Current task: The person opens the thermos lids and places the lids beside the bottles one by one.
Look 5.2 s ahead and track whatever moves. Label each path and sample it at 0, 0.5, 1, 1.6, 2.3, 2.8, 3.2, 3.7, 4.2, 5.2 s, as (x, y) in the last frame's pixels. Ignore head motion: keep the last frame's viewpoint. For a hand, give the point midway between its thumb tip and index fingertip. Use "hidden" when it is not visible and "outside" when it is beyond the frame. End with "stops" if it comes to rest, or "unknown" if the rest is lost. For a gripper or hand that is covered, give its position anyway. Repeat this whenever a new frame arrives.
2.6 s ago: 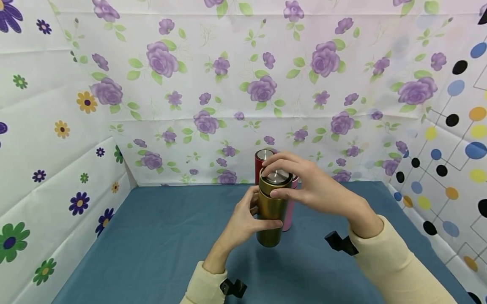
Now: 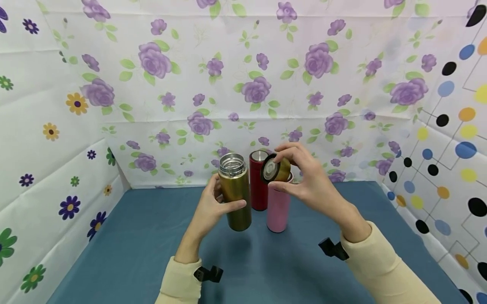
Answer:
gold thermos bottle: (237, 195) (226, 189) (214, 185) (197, 181) (187, 178) (184, 175) (181, 176) (175, 181) (175, 184) (172, 189)
gold thermos lid: (276, 169) (265, 180) (254, 184) (234, 190) (224, 189) (219, 189) (211, 191) (205, 193) (202, 200) (201, 207)
left hand: (235, 184) (222, 179) (209, 176) (192, 173) (181, 170) (175, 168) (172, 169) (168, 174) (168, 177) (167, 183)
right hand: (269, 175) (265, 188) (255, 190) (234, 193) (221, 187) (214, 187) (206, 189) (200, 192) (199, 198) (198, 207)

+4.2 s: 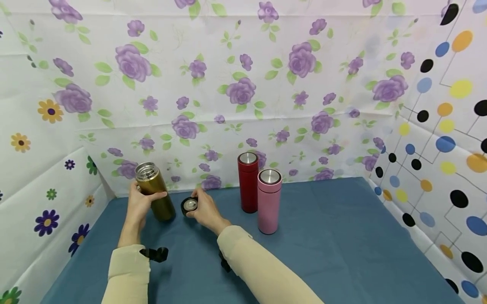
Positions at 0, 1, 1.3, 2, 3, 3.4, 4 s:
gold thermos bottle: (157, 193) (155, 199) (155, 199) (157, 200) (144, 208) stops
gold thermos lid: (190, 206) (189, 213) (190, 213) (191, 215) (186, 218) stops
left hand: (154, 184) (154, 190) (153, 190) (141, 175) (148, 160) (163, 162) (178, 161)
right hand: (187, 204) (187, 213) (187, 211) (189, 201) (191, 183) (199, 179) (218, 177)

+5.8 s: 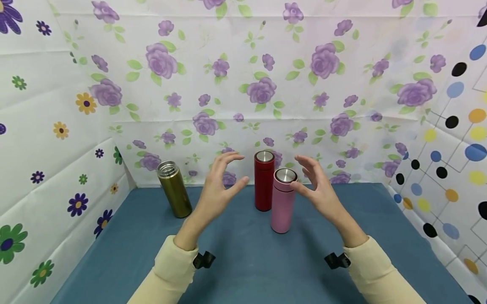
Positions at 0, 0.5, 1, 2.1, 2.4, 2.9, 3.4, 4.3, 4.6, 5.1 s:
pink thermos bottle: (282, 208) (282, 208) (282, 208) (282, 208) (282, 208) (282, 209) (281, 209) (278, 214) (274, 214) (267, 217)
pink thermos lid with steel top: (285, 179) (285, 179) (285, 179) (285, 179) (285, 179) (285, 180) (285, 179) (280, 180) (277, 181) (269, 184)
left hand: (244, 167) (251, 170) (262, 175) (273, 186) (277, 188) (278, 190) (279, 191) (277, 187) (275, 186) (268, 187)
right hand: (291, 169) (293, 171) (293, 174) (285, 187) (284, 191) (279, 197) (278, 197) (275, 199) (271, 199) (263, 201)

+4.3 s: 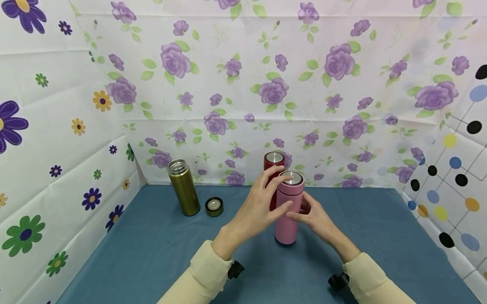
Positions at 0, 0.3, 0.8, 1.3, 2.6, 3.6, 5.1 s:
pink thermos bottle: (288, 216) (285, 216) (277, 219) (273, 219) (280, 222) (277, 222) (283, 223)
pink thermos lid with steel top: (291, 182) (288, 183) (279, 185) (275, 186) (281, 188) (279, 186) (284, 185)
left hand: (287, 189) (285, 188) (278, 189) (275, 190) (281, 193) (279, 191) (283, 189)
right hand: (284, 201) (280, 201) (272, 202) (269, 203) (275, 204) (272, 206) (277, 206)

